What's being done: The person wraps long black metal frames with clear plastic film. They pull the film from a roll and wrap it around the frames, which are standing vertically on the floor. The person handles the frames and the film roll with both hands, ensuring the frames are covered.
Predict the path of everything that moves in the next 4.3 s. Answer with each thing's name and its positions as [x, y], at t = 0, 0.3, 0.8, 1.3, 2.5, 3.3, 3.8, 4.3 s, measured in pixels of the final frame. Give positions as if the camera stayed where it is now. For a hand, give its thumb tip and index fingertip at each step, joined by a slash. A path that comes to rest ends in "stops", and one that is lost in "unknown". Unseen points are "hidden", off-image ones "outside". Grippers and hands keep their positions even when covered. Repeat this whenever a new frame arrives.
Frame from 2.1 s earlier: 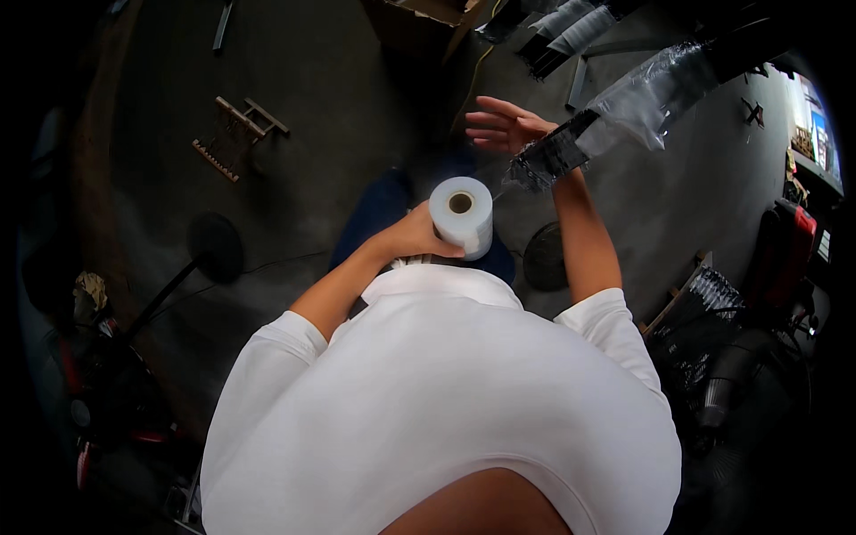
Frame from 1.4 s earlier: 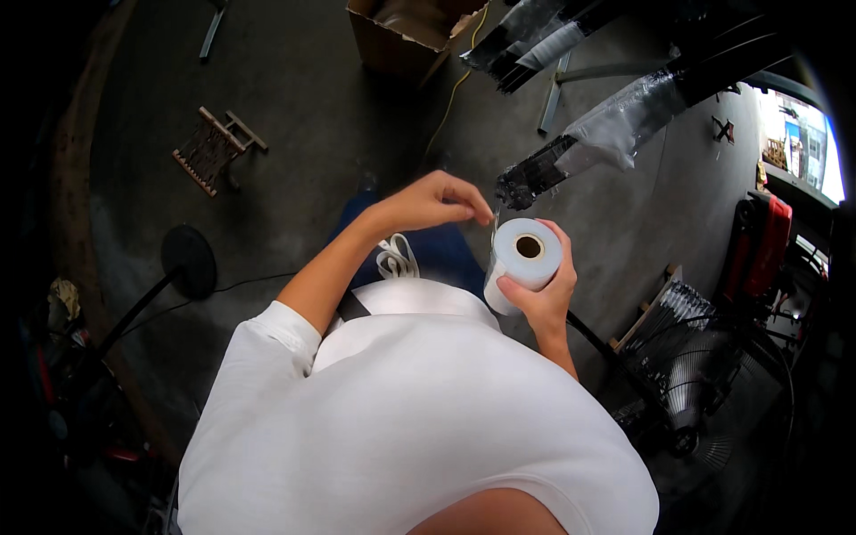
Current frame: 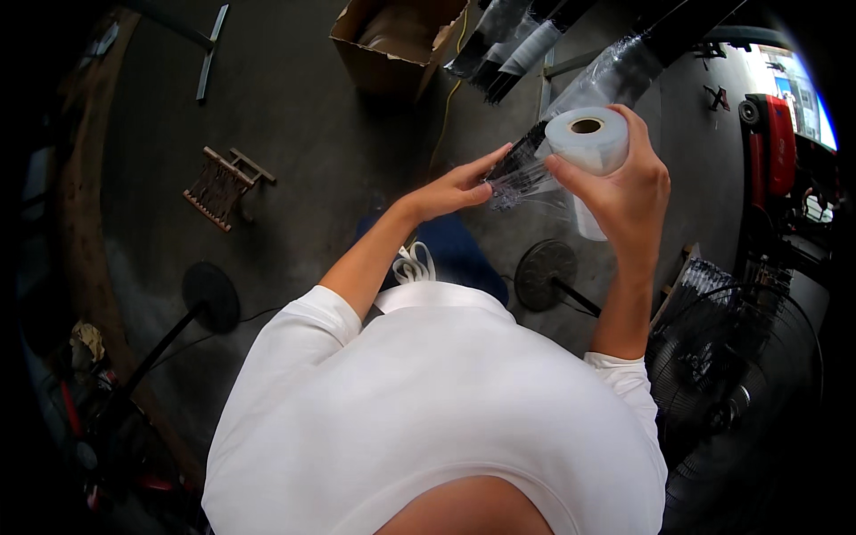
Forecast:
roll of clear plastic film: [587, 158] [576, 157] [548, 205] [463, 174] [437, 207] [421, 172] [433, 182] [449, 122]
bundle of long black metal frames: [618, 74] [615, 73] [618, 94] [591, 95] [549, 112] [536, 99] [541, 104] [536, 97]
left hand: [499, 189]/[509, 146] [499, 170]/[508, 140] [509, 185]/[526, 157] [470, 197]/[448, 146] [415, 212]/[441, 194] [381, 160]/[381, 141] [420, 218]/[443, 162] [468, 161]/[434, 96]
right hand: [557, 159]/[607, 111] [547, 155]/[599, 113] [545, 172]/[545, 168] [485, 159]/[455, 158] [495, 141]/[463, 141] [492, 125]/[438, 121] [496, 132]/[450, 131] [478, 144]/[457, 141]

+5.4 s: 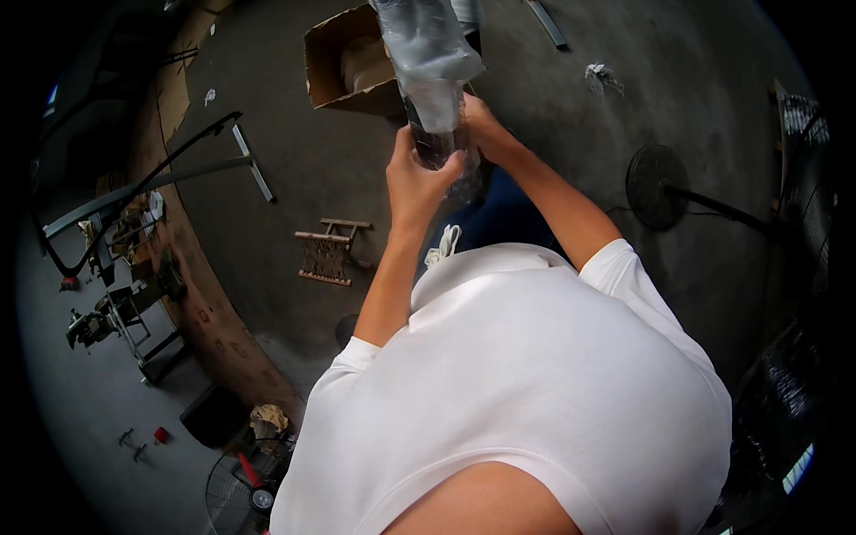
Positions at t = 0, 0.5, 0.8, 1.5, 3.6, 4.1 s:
roll of clear plastic film: hidden [511, 131] [526, 161] [527, 169] [619, 240] [576, 227]
bundle of long black metal frames: [428, 60] [432, 57] [447, 56] [454, 62] outside outside
left hand: [457, 153]/[431, 132] [461, 147]/[424, 129] [479, 148]/[430, 115] [488, 173]/[469, 146] [482, 162]/[507, 151] [470, 130]/[490, 121]
right hand: [433, 113]/[434, 106] [519, 92]/[481, 107] [550, 120]/[500, 132] [554, 118]/[499, 139] [655, 213]/[594, 211] [606, 185]/[550, 188]

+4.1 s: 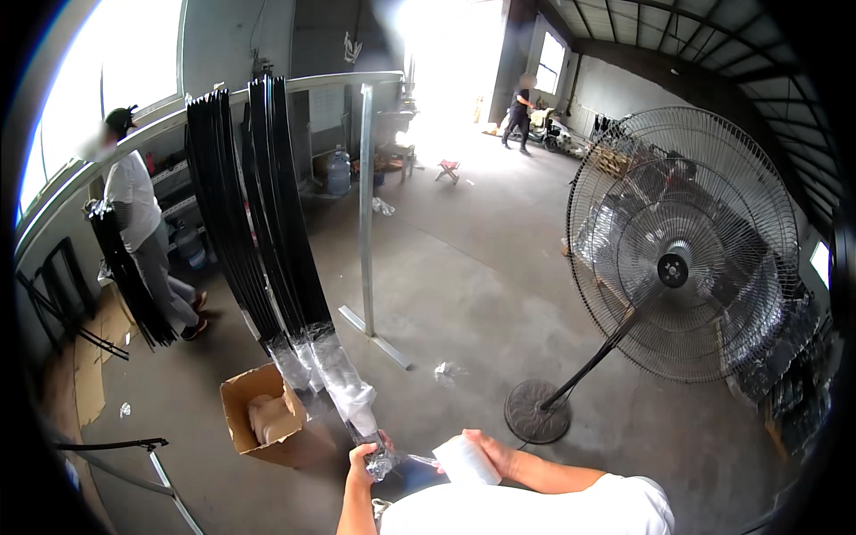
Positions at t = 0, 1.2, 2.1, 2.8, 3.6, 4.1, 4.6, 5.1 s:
roll of clear plastic film: [465, 463] [291, 455] [265, 417] [465, 275] [389, 392] [429, 336] [482, 246] [528, 144]
bundle of long black metal frames: [292, 254] [287, 272] [360, 394] [346, 350] [305, 313] [305, 313] [305, 313] hidden
left hand: [372, 447]/[382, 437] [375, 437]/[372, 426] [381, 442]/[364, 431] [355, 428]/[363, 423] [330, 425]/[345, 427] [348, 409]/[350, 409] [436, 208]/[440, 211] [484, 113]/[484, 95]
right hand: [464, 429]/[437, 454] [281, 406]/[283, 431] [229, 385]/[249, 402] [447, 224]/[412, 256] [402, 360]/[375, 380] [443, 314]/[415, 326] [506, 240]/[475, 228] [521, 153]/[544, 132]

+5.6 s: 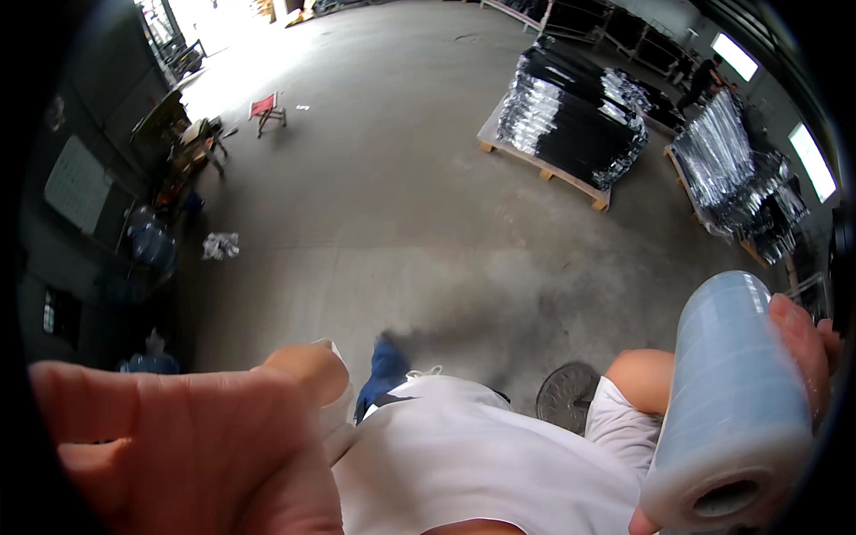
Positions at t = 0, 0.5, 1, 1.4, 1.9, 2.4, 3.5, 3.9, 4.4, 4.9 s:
roll of clear plastic film: [733, 401] [487, 74] [412, 136] [410, 133] [432, 111] [427, 110] [394, 100] [392, 101] [402, 117] [347, 98]

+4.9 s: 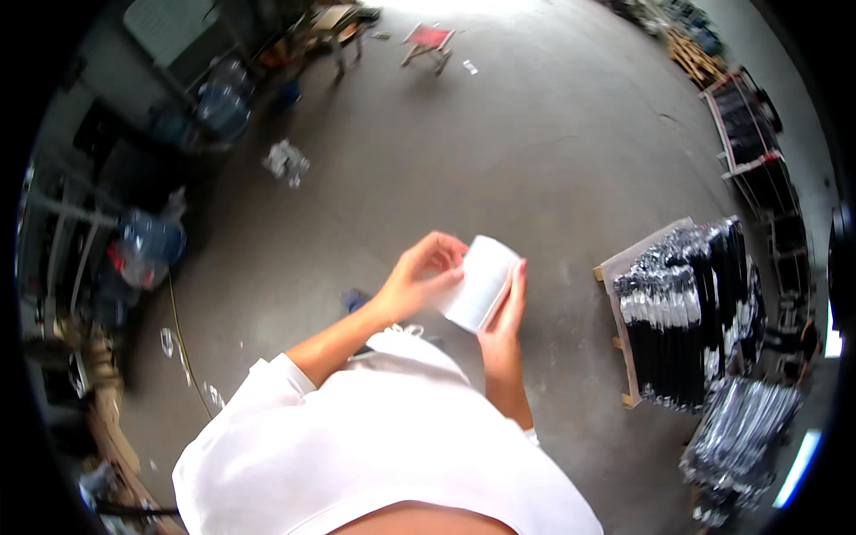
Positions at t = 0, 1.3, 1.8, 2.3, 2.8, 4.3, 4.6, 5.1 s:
roll of clear plastic film: [479, 284] [122, 283] [105, 347] [78, 388] [90, 466] hidden [144, 533] [139, 533]
bundle of long black metal frames: hidden [116, 514] [116, 514] [116, 514] hidden [137, 527] [174, 531] [178, 526]
left hand: [460, 278]/[462, 254] [123, 303]/[122, 306] [134, 395]/[136, 396] [126, 489]/[129, 507] [119, 508]/[124, 515] unknown
right hand: [521, 261]/[491, 252] [118, 291]/[115, 276] [92, 339]/[106, 358] [68, 378]/[81, 402] [82, 458]/[101, 486] unknown

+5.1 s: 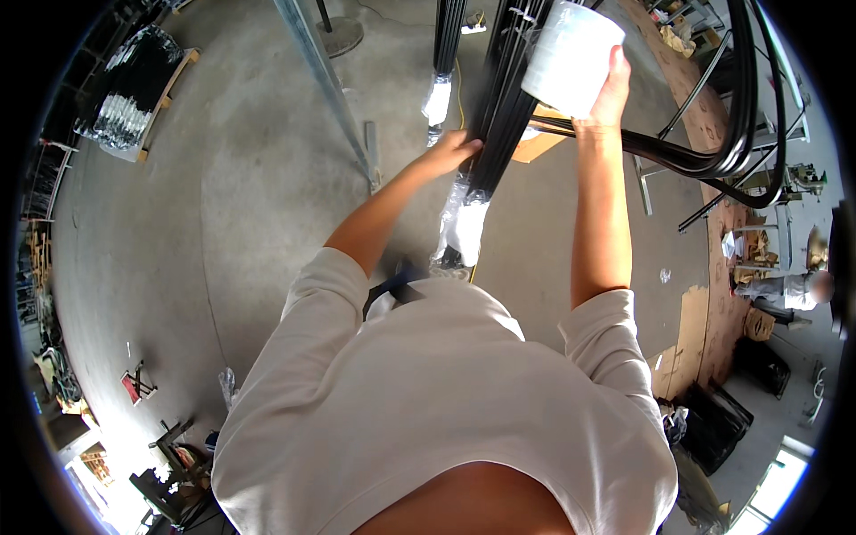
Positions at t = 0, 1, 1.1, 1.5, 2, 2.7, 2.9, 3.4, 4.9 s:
roll of clear plastic film: [571, 59] [581, 167] [562, 201] [512, 225] [503, 241] [482, 241] [501, 241] [537, 208] hidden
bundle of long black metal frames: [502, 94] [522, 100] [516, 95] [521, 106] [521, 106] [521, 106] [521, 106] [521, 106] [527, 94]
left hand: [479, 142]/[483, 144] [509, 188]/[496, 157] [500, 189]/[489, 159] [476, 206]/[509, 186] [466, 201]/[473, 204] [449, 219]/[449, 221] [463, 213]/[463, 214] [461, 192]/[458, 197] [473, 204]/[487, 201]
right hand: [615, 46]/[582, 28] [628, 162]/[584, 125] [605, 193]/[562, 162] [547, 197]/[496, 195] [507, 215]/[467, 214] [504, 238]/[480, 225] [503, 259]/[507, 221] [517, 215]/[551, 203] [473, 229]/[460, 218]

